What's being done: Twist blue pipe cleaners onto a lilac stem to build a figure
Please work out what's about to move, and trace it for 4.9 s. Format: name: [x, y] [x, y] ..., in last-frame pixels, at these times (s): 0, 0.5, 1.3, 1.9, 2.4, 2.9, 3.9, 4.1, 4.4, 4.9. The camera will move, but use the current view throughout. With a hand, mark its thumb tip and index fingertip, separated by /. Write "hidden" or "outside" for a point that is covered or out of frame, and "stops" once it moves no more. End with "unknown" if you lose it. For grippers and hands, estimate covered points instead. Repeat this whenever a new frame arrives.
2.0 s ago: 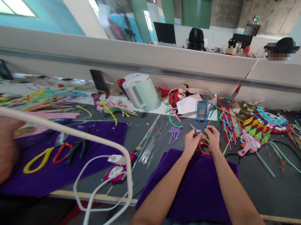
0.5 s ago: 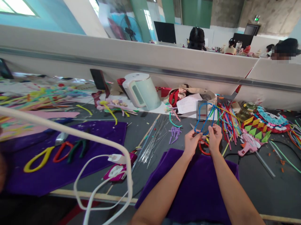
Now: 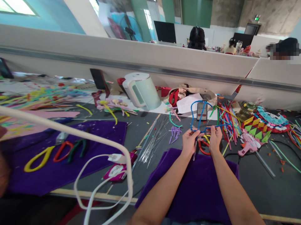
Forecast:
right hand: [213, 126]/[211, 129] [211, 126]/[211, 129] [209, 126]/[210, 127] [209, 127]/[208, 129] [208, 127]/[209, 129] [206, 129]/[207, 130] [203, 129]/[203, 130] stops

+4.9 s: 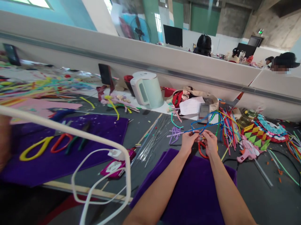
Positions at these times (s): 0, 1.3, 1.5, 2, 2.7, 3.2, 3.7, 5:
left hand: [200, 134]/[200, 132] [201, 135]/[202, 133] [203, 135]/[203, 133] [199, 131]/[201, 133] [196, 128]/[199, 129] [192, 127]/[197, 128] [194, 127]/[200, 127] [195, 128]/[198, 125]

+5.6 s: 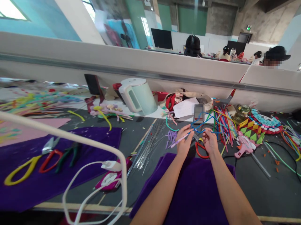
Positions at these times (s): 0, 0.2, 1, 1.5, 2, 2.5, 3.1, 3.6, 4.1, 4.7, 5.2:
blue pipe cleaner figure with lilac stem: [198, 128] [202, 130] [204, 134] [201, 135] [202, 127] [199, 124] [201, 126] [204, 128] [205, 133] [204, 133] [204, 128]
left hand: [193, 132]/[194, 130] [198, 136]/[200, 134] [196, 135]/[198, 132] [203, 139]/[206, 138] [200, 140]/[206, 134] [199, 140]/[202, 133] [198, 138]/[198, 129] [202, 140]/[203, 137] [196, 143]/[201, 133] [196, 141]/[200, 133] [197, 135]/[199, 132]
right hand: [206, 131]/[207, 130] [210, 130]/[211, 130] [213, 129]/[213, 130] [204, 132]/[203, 131] [205, 131]/[207, 130] [205, 131]/[203, 131] [207, 131]/[204, 132] [207, 132]/[212, 126] [203, 132]/[204, 132] [206, 132]/[208, 133] [206, 130]/[206, 132]

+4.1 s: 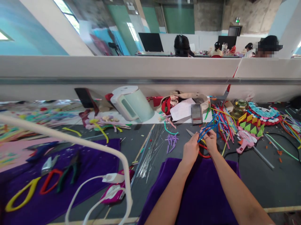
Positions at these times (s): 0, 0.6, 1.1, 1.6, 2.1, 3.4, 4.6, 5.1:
blue pipe cleaner figure with lilac stem: [204, 133] [203, 132] [202, 127] [196, 126] stops
left hand: [196, 143]/[201, 133] [196, 141]/[199, 132] [196, 136]/[198, 132] stops
right hand: [202, 132]/[203, 132] [205, 131]/[207, 132] [205, 129]/[206, 132] [205, 129]/[206, 132] [206, 129]/[206, 132] [204, 131]/[206, 126] [204, 132]/[205, 130] [205, 130]/[206, 130]

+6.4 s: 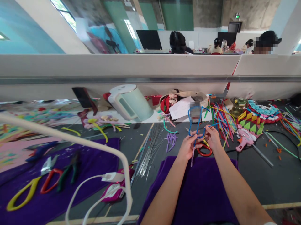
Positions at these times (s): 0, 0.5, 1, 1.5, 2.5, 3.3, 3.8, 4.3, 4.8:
blue pipe cleaner figure with lilac stem: [198, 128] [198, 128] [204, 128] [209, 130] [209, 131] [202, 127] [198, 129] stops
left hand: [198, 135]/[198, 131] [200, 138]/[199, 134] [205, 140]/[205, 135] [204, 142]/[208, 138] [202, 142]/[207, 136] [202, 137]/[202, 136] [197, 135]/[197, 135] stops

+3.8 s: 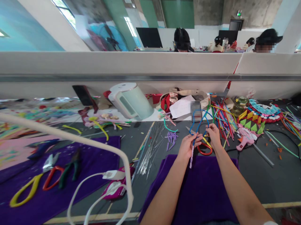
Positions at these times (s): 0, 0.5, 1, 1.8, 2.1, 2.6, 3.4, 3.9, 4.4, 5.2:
left hand: [197, 134]/[198, 134] [198, 135]/[197, 133] [199, 135]/[198, 132] [198, 134]/[197, 132] [198, 135]/[198, 133] [199, 136]/[200, 135] [202, 136]/[203, 137] [201, 136]/[202, 135] [202, 139]/[204, 135] [201, 139]/[205, 137]

